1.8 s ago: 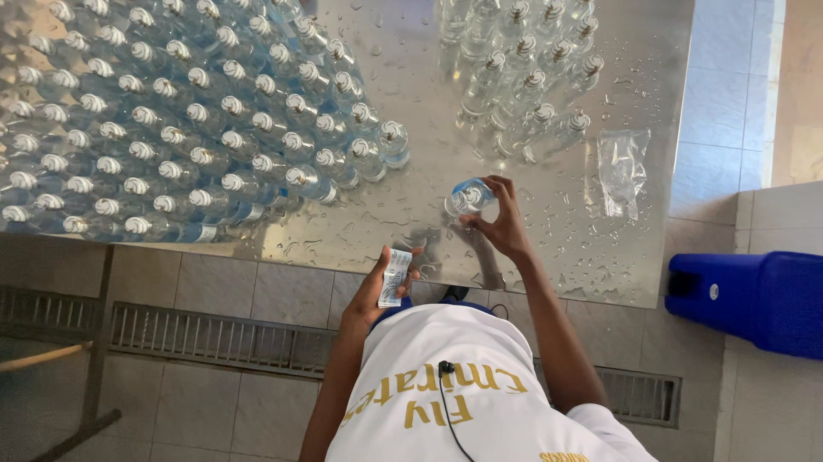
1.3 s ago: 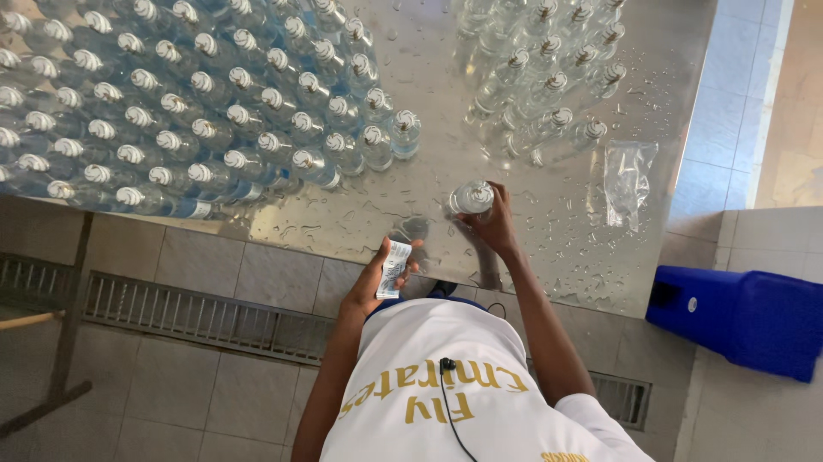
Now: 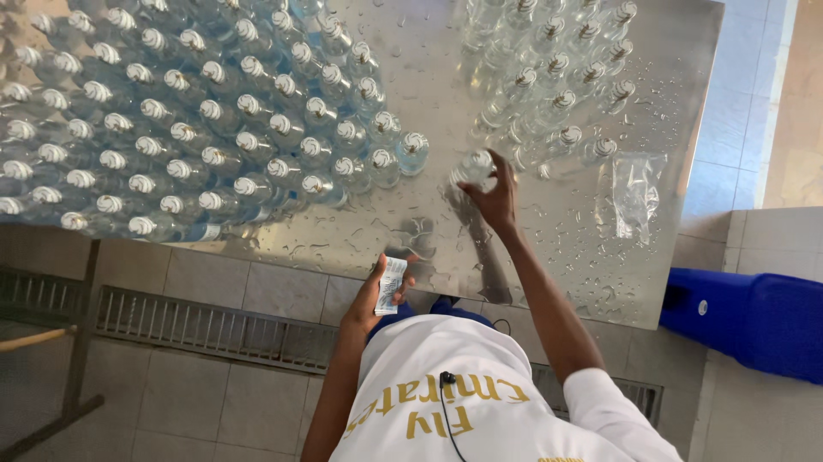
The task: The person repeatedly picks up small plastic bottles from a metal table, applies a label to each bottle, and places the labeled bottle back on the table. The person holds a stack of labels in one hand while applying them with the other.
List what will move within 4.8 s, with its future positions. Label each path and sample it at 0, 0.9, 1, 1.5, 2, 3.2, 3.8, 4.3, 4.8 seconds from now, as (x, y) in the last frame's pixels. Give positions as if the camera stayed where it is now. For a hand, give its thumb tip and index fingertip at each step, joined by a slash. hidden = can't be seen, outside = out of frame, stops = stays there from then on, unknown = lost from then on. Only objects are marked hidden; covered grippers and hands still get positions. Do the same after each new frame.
stack of labels: (390, 285) (384, 287) (390, 288) (423, 285) (441, 295) (419, 294) (420, 286) (414, 289) (402, 296)
small clear plastic bottle: (473, 169) (401, 89) stops
small clear plastic bottle: (586, 155) (586, 155) (586, 155) (506, 216) (483, 230) (483, 230) (485, 230) (485, 225) (481, 224)
blue and white sleeve label: (468, 176) (402, 110) stops
left hand: (382, 255)/(416, 259) (374, 257)/(407, 259) (382, 259)/(413, 261) (418, 254)/(451, 262) (438, 254)/(472, 290) (410, 259)/(450, 272) (414, 253)/(451, 264) (407, 256)/(444, 267) (393, 264)/(431, 272)
right hand: (457, 183)/(488, 147) (547, 192)/(587, 188) (557, 178)/(613, 169) (474, 223)/(515, 204) (477, 271)/(494, 251) (500, 218)/(501, 215) (497, 243)/(513, 209) (482, 242)/(499, 204) (471, 243)/(487, 209)

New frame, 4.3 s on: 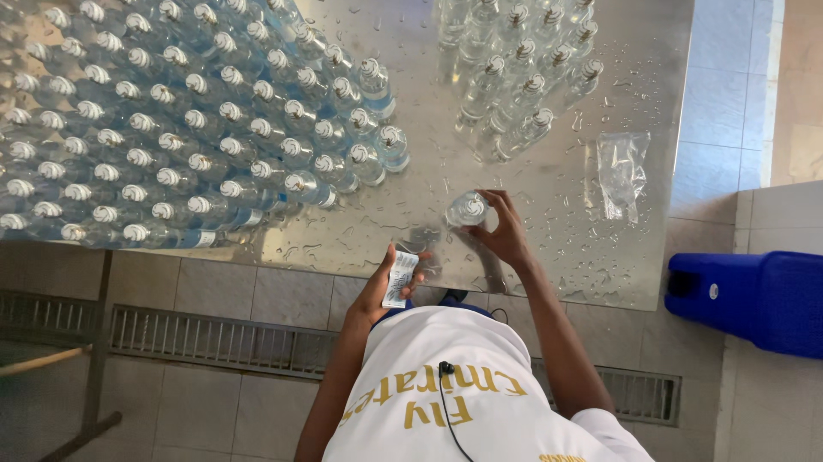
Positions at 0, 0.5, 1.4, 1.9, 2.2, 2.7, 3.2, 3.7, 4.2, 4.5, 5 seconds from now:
stack of labels: (400, 278) (389, 286) (378, 288) (367, 288) (362, 287) (387, 276) (417, 272) (432, 275) (427, 274) (421, 275) (419, 269)
small clear plastic bottle: (465, 210) (465, 212) (462, 213) (424, 117) (387, 108) stops
small clear plastic bottle: (526, 132) (526, 132) (526, 132) (526, 132) (526, 132) (525, 138) (474, 190) stops
blue and white sleeve label: (468, 209) (460, 215) (458, 215) (425, 126) (391, 119) hidden hidden hidden hidden hidden hidden
blue and white sleeve label: hidden hidden hidden hidden hidden hidden hidden hidden hidden (432, 261) (439, 230)
left hand: (390, 246)/(430, 255) (378, 255)/(417, 261) (365, 256)/(405, 262) (356, 257)/(395, 262) (347, 256)/(388, 259) (379, 242)/(415, 251) (409, 236)/(446, 247) (436, 240)/(454, 270) (429, 237)/(450, 264) (420, 236)/(448, 264) (412, 233)/(446, 258)
right hand: (464, 227)/(477, 189) (458, 232)/(471, 198) (452, 226)/(477, 193) (412, 141)/(437, 106) (412, 140)/(407, 106) (498, 150)/(545, 132) (459, 223)/(492, 207) (450, 266)/(453, 254) (440, 258)/(445, 244) (446, 256)/(445, 249) (460, 226)/(459, 218)

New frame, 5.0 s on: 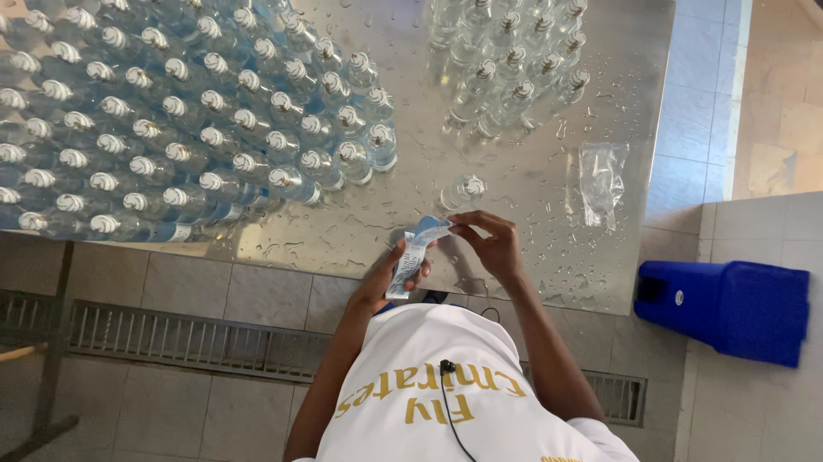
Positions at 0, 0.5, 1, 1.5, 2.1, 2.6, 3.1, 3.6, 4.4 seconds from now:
stack of labels: (406, 269) (398, 264) (399, 263) (394, 267) (391, 270) (386, 270) (383, 269) (366, 275) (382, 271)
small clear plastic bottle: (462, 193) (462, 193) (463, 194) (463, 194) (461, 195) (463, 195) (460, 189) (418, 97) (398, 88)
blue and white sleeve label: (428, 231) (470, 189) (470, 186) (470, 184) (459, 196) (456, 198) (454, 194) (419, 108) (400, 106)
left hand: (401, 234)/(433, 259) (388, 238)/(421, 240) (392, 239)/(424, 241) (387, 242)/(419, 245) (381, 243)/(413, 246) (377, 245)/(407, 247) (375, 243)/(406, 246) (356, 250)/(391, 248) (373, 245)/(406, 246)
right hand: (449, 228)/(449, 220) (490, 187)/(490, 179) (470, 198)/(487, 173) (469, 209)/(482, 175) (453, 211)/(473, 174) (453, 213)/(472, 192) (448, 206)/(474, 170) (401, 114)/(428, 77) (483, 125)/(530, 116)

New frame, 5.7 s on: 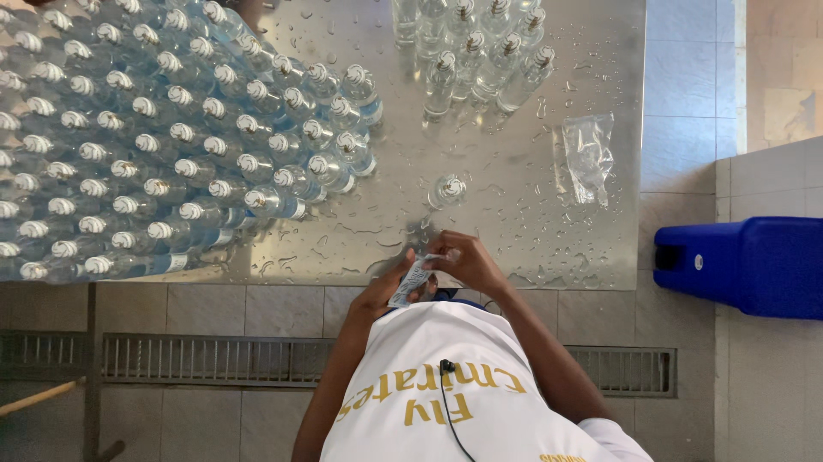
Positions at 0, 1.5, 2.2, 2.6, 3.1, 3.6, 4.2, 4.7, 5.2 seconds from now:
stack of labels: (410, 281) (387, 278) (378, 283) (375, 284) (360, 288) (353, 289) (374, 276) (406, 281) (404, 281)
small clear plastic bottle: (446, 193) (447, 196) (444, 196) (444, 195) (415, 162) (378, 137) stops
small clear plastic bottle: (440, 83) (440, 83) (440, 83) (440, 83) (440, 83) (440, 83) (444, 165) (439, 191) (439, 191)
blue and white sleeve label: hidden (450, 192) (440, 199) (439, 200) (414, 172) (382, 148) stops
left hand: (412, 246)/(433, 275) (375, 246)/(413, 249) (364, 252)/(403, 252) (362, 253)/(400, 254) (345, 257)/(382, 257) (336, 258)/(376, 257) (361, 245)/(399, 248) (405, 246)/(435, 264) (401, 244)/(431, 266)
right hand: (426, 267)/(426, 255) (438, 213)/(455, 171) (429, 215)/(448, 191) (429, 218)/(446, 184) (410, 182)/(424, 156) (428, 125)/(463, 105) (428, 181)/(459, 162) (416, 270)/(418, 254) (419, 262)/(422, 248)

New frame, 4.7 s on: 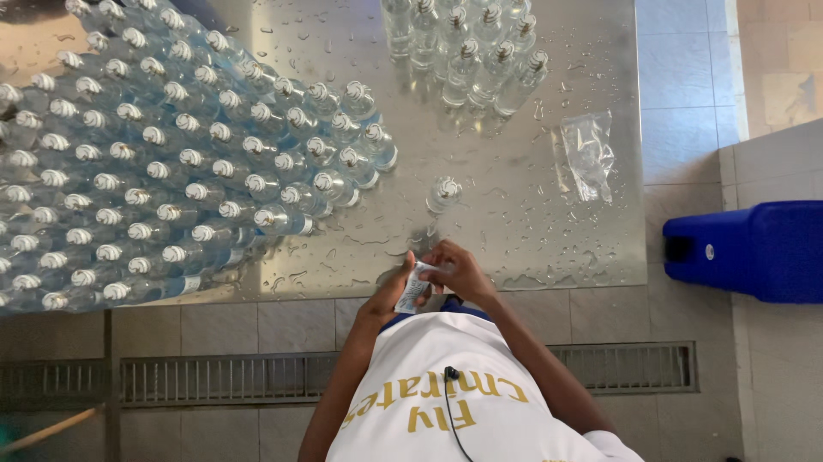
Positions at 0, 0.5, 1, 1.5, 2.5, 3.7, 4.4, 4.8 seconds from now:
stack of labels: (414, 287) (411, 287) (404, 283) (396, 282) (391, 282) (354, 310) (281, 377) (300, 349)
small clear plastic bottle: (442, 195) (442, 195) (442, 195) (442, 195) (443, 198) (393, 228) (196, 293) (189, 293)
blue and white sleeve label: hidden hidden (425, 235) (441, 193) (442, 201) (393, 230) (217, 288) (215, 287)
left hand: (411, 252)/(441, 268) (406, 251)/(438, 271) (392, 251)/(431, 256) (382, 251)/(421, 250) (375, 254)/(414, 252) (332, 285)/(371, 275) (240, 374)/(276, 334) (266, 337)/(303, 308)
right hand: (423, 276)/(424, 260) (425, 267)/(428, 254) (440, 228)/(439, 218) (456, 197)/(454, 179) (439, 217)/(450, 186) (390, 243)/(399, 206) (221, 307)/(211, 277) (285, 285)/(272, 270)

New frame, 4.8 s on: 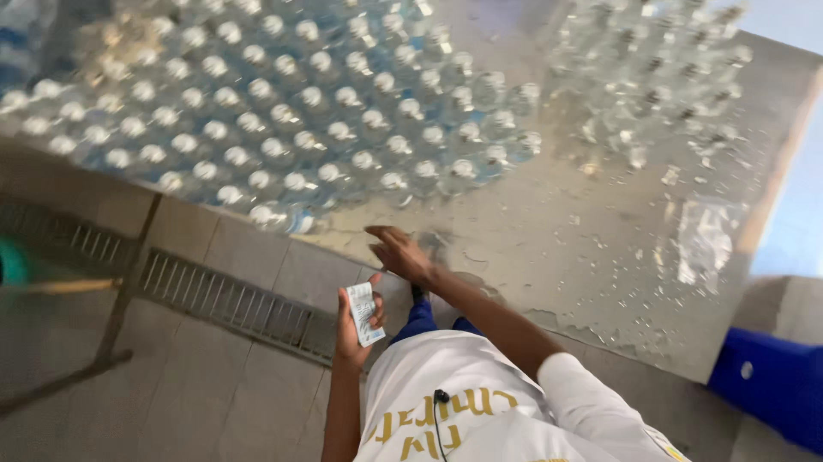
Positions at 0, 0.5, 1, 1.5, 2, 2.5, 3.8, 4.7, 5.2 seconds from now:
stack of labels: (364, 313) (480, 299) (503, 285) (519, 313) (507, 304) (497, 297) (491, 295) (446, 305) (360, 265)
small clear plastic bottle: (714, 141) (689, 143) (591, 235) (583, 235) (583, 235) (583, 235) (568, 232) (525, 232) (376, 230)
blue and white sleeve label: hidden hidden hidden hidden (527, 291) (606, 233) (563, 234) (514, 234) (386, 231)
left hand: (339, 289)/(378, 275) (474, 266)/(508, 273) (502, 251)/(531, 261) (536, 279)/(558, 294) (514, 267)/(539, 294) (505, 262)/(532, 273) (494, 261)/(519, 270) (440, 273)/(470, 274) (338, 237)/(378, 249)
right hand: (371, 247)/(366, 228) (644, 149)/(702, 147) (552, 238)/(591, 225) (529, 297)/(535, 288) (540, 286)/(546, 277) (619, 224)/(628, 219) (555, 250)/(579, 221) (510, 248)/(525, 232) (386, 245)/(384, 215)

